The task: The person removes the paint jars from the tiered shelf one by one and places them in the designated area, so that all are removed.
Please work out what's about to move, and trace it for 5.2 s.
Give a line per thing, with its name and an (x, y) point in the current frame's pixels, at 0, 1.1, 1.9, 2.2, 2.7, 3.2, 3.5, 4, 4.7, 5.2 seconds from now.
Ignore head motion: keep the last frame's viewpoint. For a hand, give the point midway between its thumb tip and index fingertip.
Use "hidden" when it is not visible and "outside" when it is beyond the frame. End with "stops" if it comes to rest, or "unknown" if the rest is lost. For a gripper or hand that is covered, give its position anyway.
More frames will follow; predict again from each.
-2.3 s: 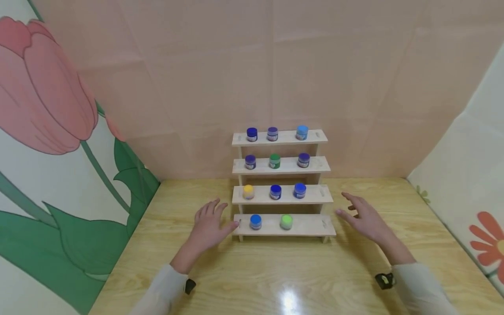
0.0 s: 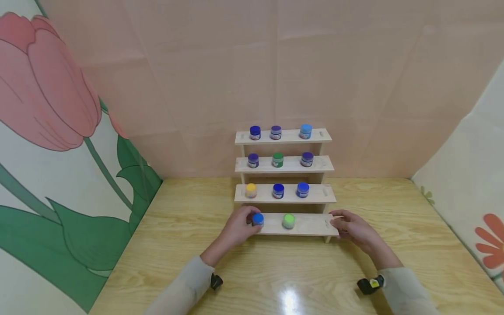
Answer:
medium blue paint jar: (257, 220) (229, 216) (218, 208) (218, 205) stops
left hand: (270, 220) (241, 215) (230, 208) (230, 205) (230, 201) (230, 200) (229, 199) (227, 199) (252, 212) (278, 219)

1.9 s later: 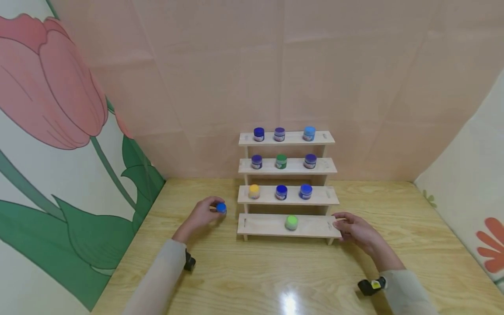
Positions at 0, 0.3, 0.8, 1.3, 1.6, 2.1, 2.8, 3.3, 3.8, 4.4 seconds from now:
left hand: (233, 209) (233, 205) (232, 202) (232, 201) (232, 200) (230, 200) (255, 213) (281, 220) (297, 220) (304, 220)

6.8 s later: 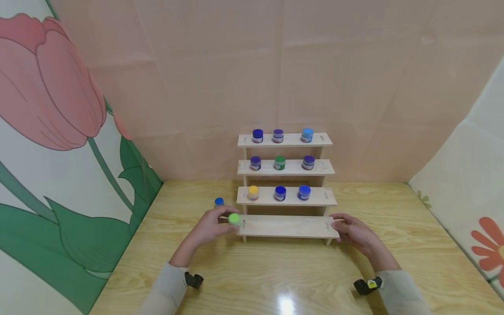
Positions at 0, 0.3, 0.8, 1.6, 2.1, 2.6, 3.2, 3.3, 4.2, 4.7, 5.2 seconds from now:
lime green paint jar: (234, 220) (221, 217) (208, 209) (206, 203) stops
left hand: (247, 220) (235, 217) (221, 208) (218, 202) (217, 202) (216, 196) (237, 191) (241, 191) (259, 189) (265, 190) (264, 190)

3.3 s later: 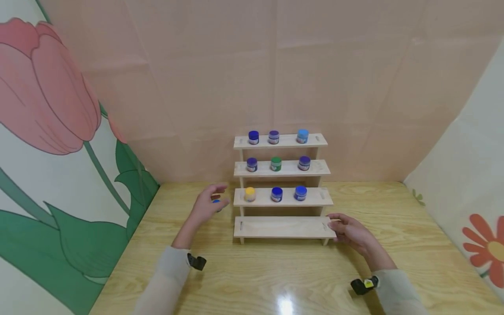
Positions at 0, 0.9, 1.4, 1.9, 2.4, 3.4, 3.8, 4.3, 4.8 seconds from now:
yellow paint jar: (250, 194) (250, 194) (249, 194) (248, 193) (228, 191) (197, 197) (191, 201) (189, 203) (190, 205)
left hand: (237, 193) (256, 190) (262, 191) (261, 191) (241, 189) (211, 195) (203, 198) (201, 202) (201, 204)

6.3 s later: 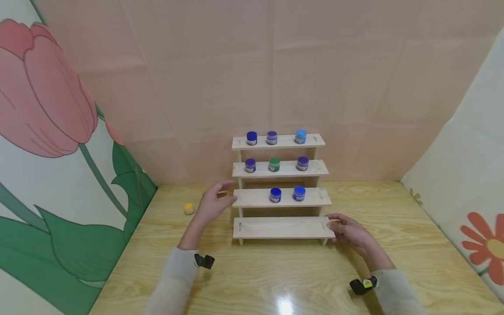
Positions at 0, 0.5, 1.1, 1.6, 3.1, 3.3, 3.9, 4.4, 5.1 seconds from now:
dark blue paint jar: (275, 195) (275, 195) (275, 195) (275, 195) (231, 206) (221, 211) (213, 217) (212, 223) (213, 225)
left hand: (244, 190) (267, 191) (282, 192) (287, 192) (243, 206) (234, 210) (225, 218) (224, 223) (223, 221)

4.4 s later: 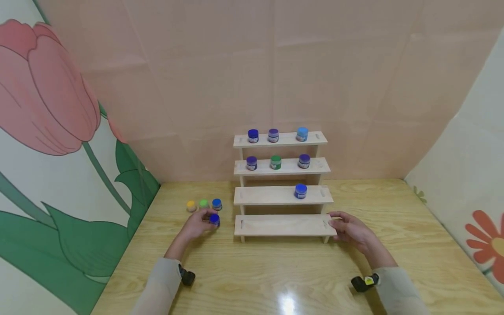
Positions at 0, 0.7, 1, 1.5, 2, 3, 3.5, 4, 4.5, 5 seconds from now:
royal blue paint jar: (300, 191) (300, 191) (300, 191) (300, 191) (300, 191) (300, 191) (300, 190) (297, 190) (281, 192) (261, 193)
left hand: (226, 221) (225, 219) (229, 205) (262, 195) (286, 191) (309, 189) (314, 189) (311, 190) (295, 192) (274, 193)

